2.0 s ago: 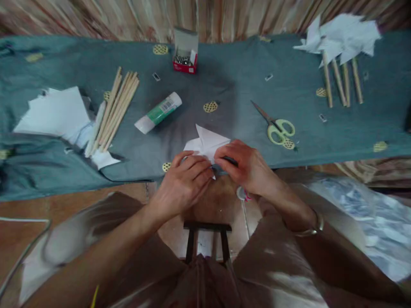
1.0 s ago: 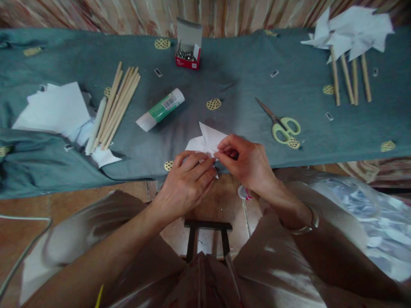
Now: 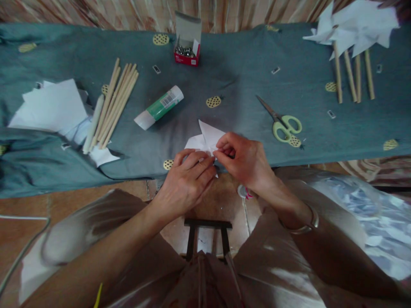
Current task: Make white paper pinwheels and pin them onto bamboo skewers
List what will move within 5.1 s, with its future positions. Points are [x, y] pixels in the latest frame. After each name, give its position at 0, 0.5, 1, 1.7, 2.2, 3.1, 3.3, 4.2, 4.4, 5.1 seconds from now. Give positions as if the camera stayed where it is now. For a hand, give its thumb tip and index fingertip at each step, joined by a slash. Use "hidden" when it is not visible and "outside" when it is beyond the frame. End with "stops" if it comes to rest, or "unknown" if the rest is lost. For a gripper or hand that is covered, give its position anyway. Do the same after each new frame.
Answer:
left hand: [213, 177]/[216, 172] [213, 177]/[218, 172] [213, 176]/[217, 172] [221, 178]/[220, 160] [220, 176]/[221, 164] [201, 165]/[210, 163] [188, 157]/[200, 157] [212, 170]/[217, 164] stops
right hand: [218, 152]/[216, 151] [221, 154]/[209, 151] [216, 157]/[204, 155] [231, 138]/[219, 128] [225, 154]/[210, 153] [228, 139]/[222, 125] [222, 143]/[220, 131] [231, 168]/[222, 160] [232, 163]/[224, 164] [221, 148]/[218, 140]

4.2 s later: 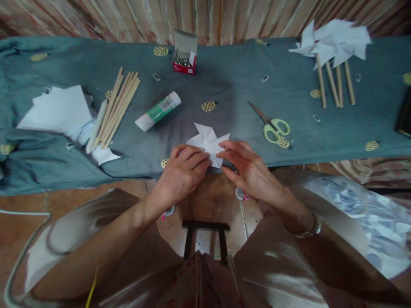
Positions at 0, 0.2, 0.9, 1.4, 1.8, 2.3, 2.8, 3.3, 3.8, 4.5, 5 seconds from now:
white paper pinwheel: [209, 146] [209, 147] [206, 146] [206, 146] [206, 146] [206, 145] [206, 143] [209, 144] [211, 143] [210, 143] [211, 131]
left hand: [207, 169]/[212, 163] [207, 168]/[212, 164] [208, 170]/[214, 165] [209, 170]/[213, 165] [209, 170]/[213, 166] [207, 168]/[213, 158] [209, 167]/[214, 156] [212, 163]/[214, 156] [213, 161]/[217, 154] [207, 165]/[214, 150] [203, 149]/[204, 122]
right hand: [225, 167]/[216, 160] [225, 162]/[218, 163] [216, 149]/[213, 141] [215, 148]/[212, 139] [217, 148]/[211, 136] [218, 147]/[212, 133] [218, 145]/[213, 129] [234, 138]/[228, 125] [240, 139]/[233, 128] [219, 147]/[231, 112] [219, 137]/[229, 111]

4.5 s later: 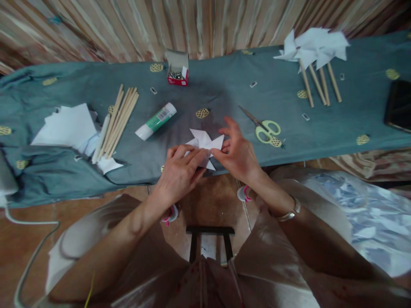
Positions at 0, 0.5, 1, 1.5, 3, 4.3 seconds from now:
white paper pinwheel: [205, 147] [205, 136] [199, 127] [185, 122] [205, 133] [208, 140]
left hand: [204, 168]/[209, 154] [198, 153]/[196, 129] [189, 129]/[198, 132] [184, 119]/[184, 117] [209, 135]/[206, 131] [213, 143]/[211, 140]
right hand: [214, 150]/[223, 117] [213, 141]/[221, 116] [214, 129]/[216, 109] [224, 132]/[228, 115] [215, 143]/[216, 146] [208, 143]/[214, 122]

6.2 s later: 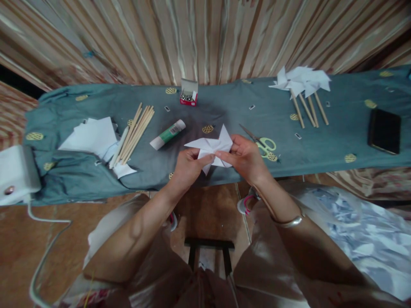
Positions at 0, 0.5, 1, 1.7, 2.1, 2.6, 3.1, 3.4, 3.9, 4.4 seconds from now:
white paper pinwheel: [215, 151] [215, 149] [209, 143] [197, 135] [189, 133] [179, 132] [171, 132] [168, 135] [165, 134] [158, 132]
left hand: [216, 156]/[213, 161] [218, 154]/[214, 156] [212, 145]/[210, 144] [199, 135]/[197, 134] [192, 132]/[191, 132] [180, 130]/[179, 130] [173, 130]/[174, 128] [167, 133]/[173, 136] [163, 133]/[170, 134] [157, 130]/[165, 132]
right hand: [213, 154]/[219, 145] [215, 154]/[221, 143] [217, 143]/[221, 137] [202, 146]/[205, 145] [197, 142]/[199, 145] [210, 113]/[204, 128] [193, 102]/[194, 107] [187, 92]/[185, 96] [187, 99]/[185, 101] [189, 94]/[189, 100]

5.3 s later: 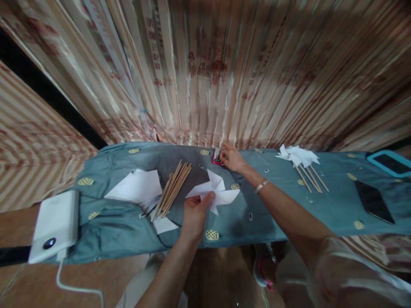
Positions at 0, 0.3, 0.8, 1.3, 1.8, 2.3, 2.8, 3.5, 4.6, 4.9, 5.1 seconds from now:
white paper pinwheel: [214, 192] [210, 189] [211, 185] [221, 186] [229, 188] [232, 190] [246, 196] [248, 198] stops
metal thumbtack: hidden [221, 154] [232, 178] [246, 210] [243, 208] [256, 199] [249, 204] stops
left hand: [217, 192]/[216, 192] [213, 189]/[210, 189] [215, 186]/[209, 183] [224, 186]/[218, 185] [232, 189]/[228, 187] [232, 192]/[231, 189] [248, 198]/[248, 200] [253, 201]/[248, 199] stops
right hand: [222, 158]/[220, 160] [221, 155]/[221, 157] [246, 210]/[244, 212] [250, 212]/[248, 208] [244, 211]/[241, 213] [259, 202]/[257, 201] [251, 206]/[250, 206] [252, 205]/[253, 204] stops

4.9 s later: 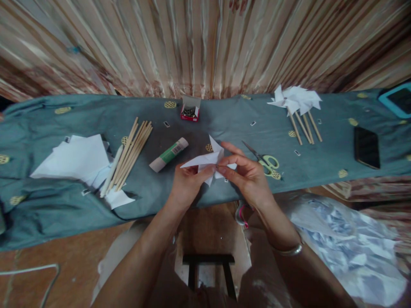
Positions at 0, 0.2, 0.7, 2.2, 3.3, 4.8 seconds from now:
metal thumbtack: [216, 166] [217, 165] hidden hidden hidden [210, 160]
left hand: [219, 166]/[214, 161] [221, 167]/[214, 160] [221, 167]/[215, 160] [216, 166]/[212, 164] [214, 168]/[213, 164] [212, 160]/[206, 152]
right hand: [218, 168]/[220, 167] [218, 168]/[220, 167] [219, 169]/[224, 147] [218, 168]/[222, 148] [217, 168]/[221, 153] [216, 163]/[219, 151]

